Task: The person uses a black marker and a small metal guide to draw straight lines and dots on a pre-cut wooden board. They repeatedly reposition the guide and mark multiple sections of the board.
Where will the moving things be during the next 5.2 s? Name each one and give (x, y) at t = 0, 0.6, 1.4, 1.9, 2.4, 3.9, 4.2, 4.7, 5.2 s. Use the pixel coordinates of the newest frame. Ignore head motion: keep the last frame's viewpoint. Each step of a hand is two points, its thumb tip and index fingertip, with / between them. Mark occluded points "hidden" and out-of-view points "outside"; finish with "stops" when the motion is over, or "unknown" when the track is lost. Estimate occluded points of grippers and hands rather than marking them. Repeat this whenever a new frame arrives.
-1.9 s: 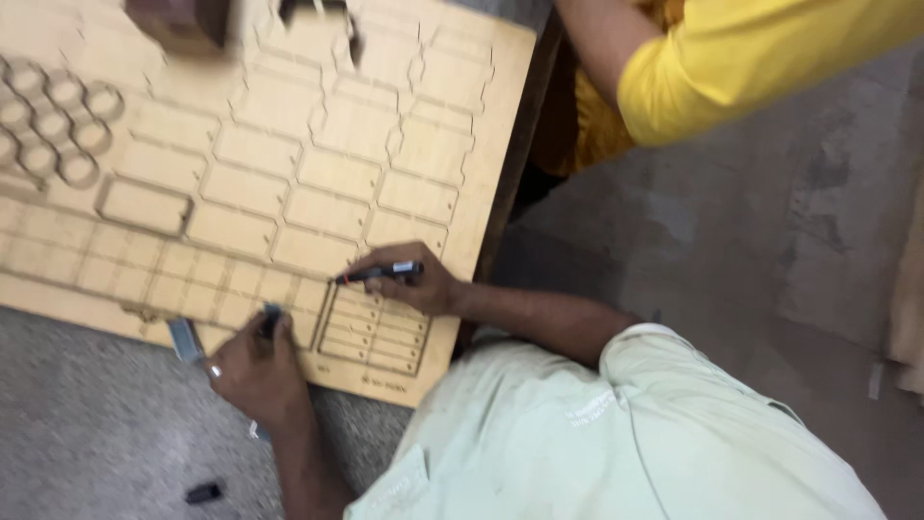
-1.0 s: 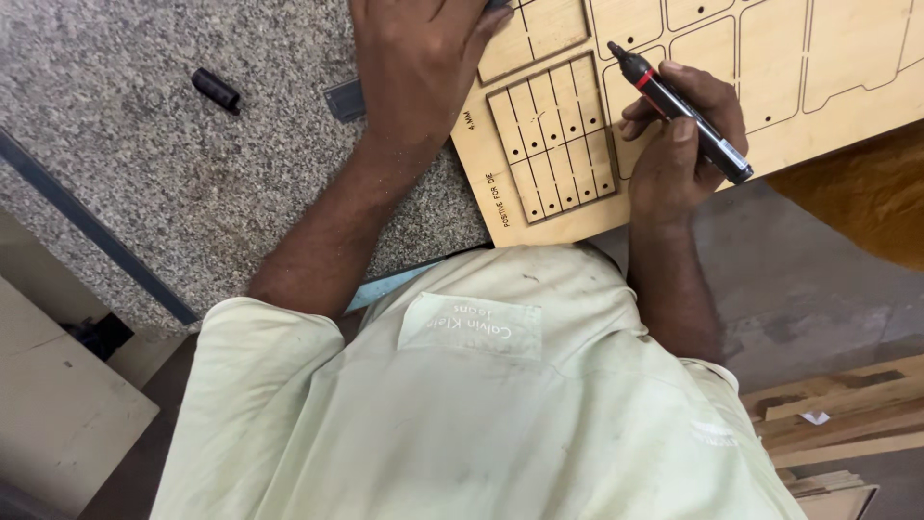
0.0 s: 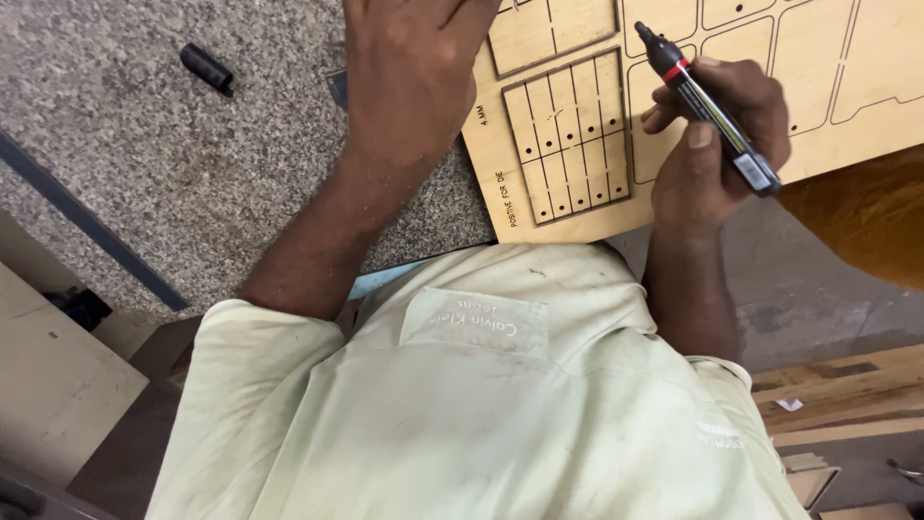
black marker with red band: (709, 110) outside (633, 1) (675, 0) outside (627, 4) stops
left hand: (455, 20)/outside (472, 28)/outside (476, 19)/outside (494, 22)/outside (483, 22)/outside (463, 31)/outside stops
right hand: (701, 123)/(713, 67) outside (615, 6)/outside outside (620, 1)/outside (597, 2)/outside outside (596, 1)/outside outside

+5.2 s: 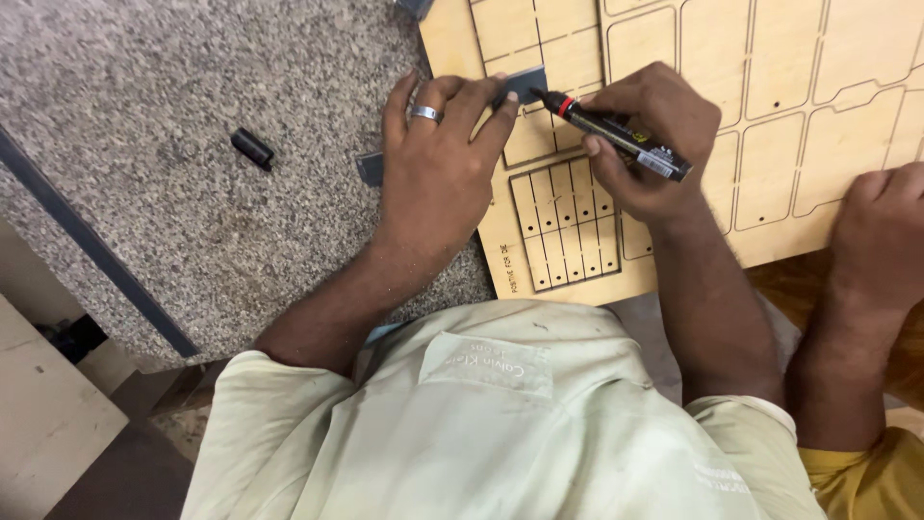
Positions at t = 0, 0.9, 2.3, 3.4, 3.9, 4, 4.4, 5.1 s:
black marker with red band: (611, 133) (612, 136) (616, 123) (695, 103) (697, 103) (699, 105) (700, 103) (687, 108)
right hand: (583, 126)/(594, 108) (584, 138)/(597, 109) (589, 124)/(597, 101) (671, 86)/(680, 63) (669, 85)/(679, 60) (668, 88)/(681, 58) (671, 85)/(685, 56) (662, 96)/(679, 72)

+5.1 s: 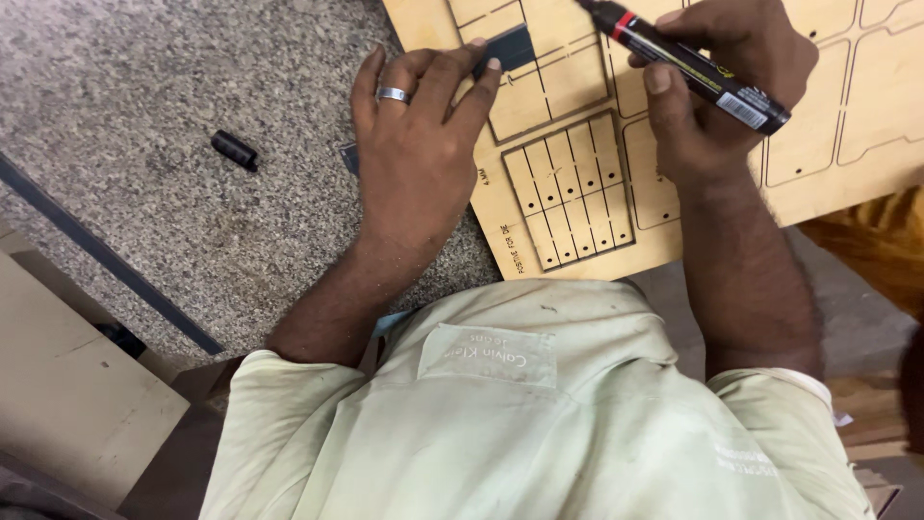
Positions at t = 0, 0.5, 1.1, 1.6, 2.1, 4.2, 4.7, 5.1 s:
black marker with red band: (686, 65) (679, 86) (679, 94) (680, 100) (665, 74) (686, 102) (662, 181) (645, 237)
short dark metal guide: (505, 51) (494, 55) (500, 55) (489, 54) (494, 52) (500, 49) (494, 62) (492, 63)
left hand: (466, 111)/(486, 68) (455, 110)/(475, 73) (476, 110)/(477, 88) (449, 108)/(473, 68) (450, 107)/(476, 69) (459, 94)/(480, 68) stops
right hand: (655, 54)/(675, 24) (642, 89)/(643, 54) (757, 40)/(707, 9) (642, 85)/(629, 80) (627, 83)/(618, 80) (642, 95)/(635, 82) unknown

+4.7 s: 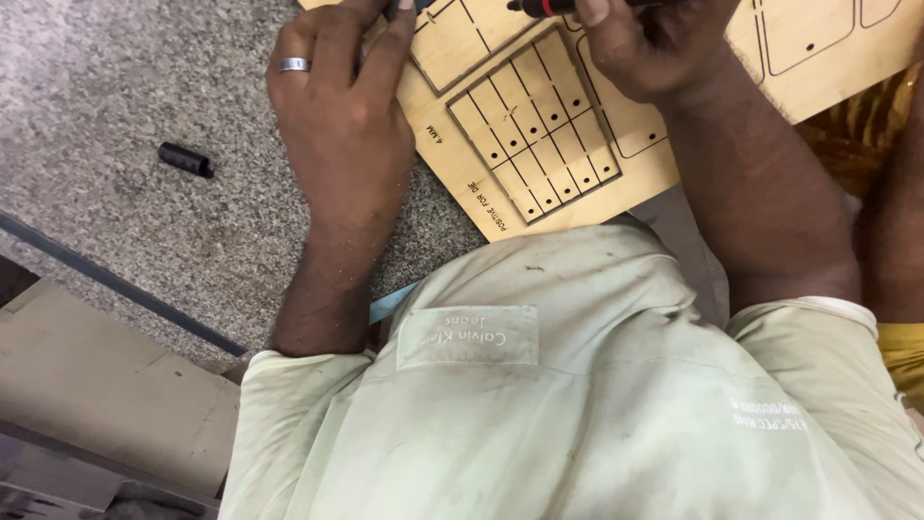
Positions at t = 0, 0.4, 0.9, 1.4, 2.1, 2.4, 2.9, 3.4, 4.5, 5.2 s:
black marker with red band: (629, 101) (621, 171) (613, 247) (676, 212) (738, 121) (726, 116) (717, 118) (709, 124) (735, 142) (596, 103)
short dark metal guide: (414, 4) (411, 6) outside outside outside outside outside outside hidden outside
left hand: (385, 57)/(401, 20) (381, 54)/(400, 19) (384, 50)/(403, 14) (395, 53)/(410, 11) (390, 60)/(400, 11) (390, 61)/(400, 11) (388, 60)/(401, 10) (389, 56)/(397, 15) (239, 17)/(222, 30) outside/(204, 11)

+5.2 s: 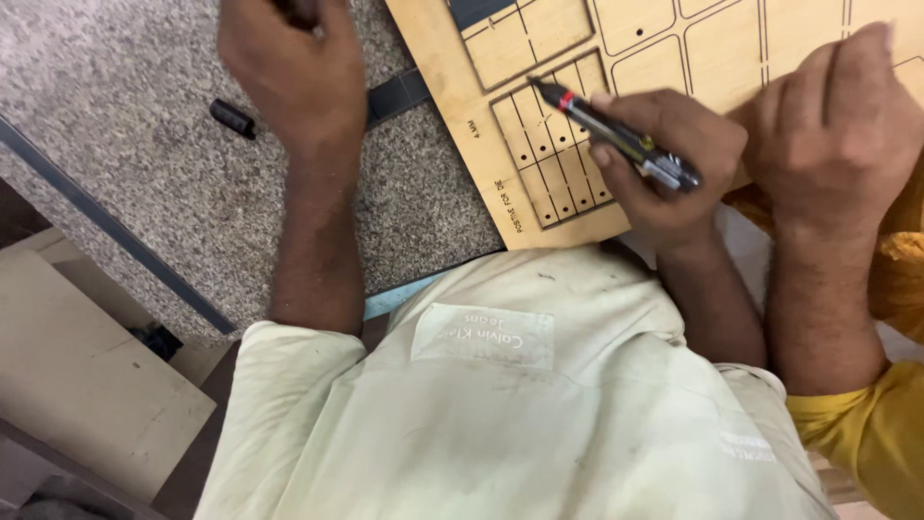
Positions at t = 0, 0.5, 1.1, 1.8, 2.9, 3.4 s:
black marker with red band: (616, 136) (635, 98) (656, 185) (645, 187) (643, 181) (693, 201)
longer dark metal strip: (397, 95) (397, 95) (389, 102) (416, 11) outside (480, 1)
right hand: (834, 91)/(839, 81) (615, 111)/(632, 79) (694, 157)/(700, 131) (820, 49)/(830, 58) (813, 82)/(823, 84) (686, 229)/(685, 209)

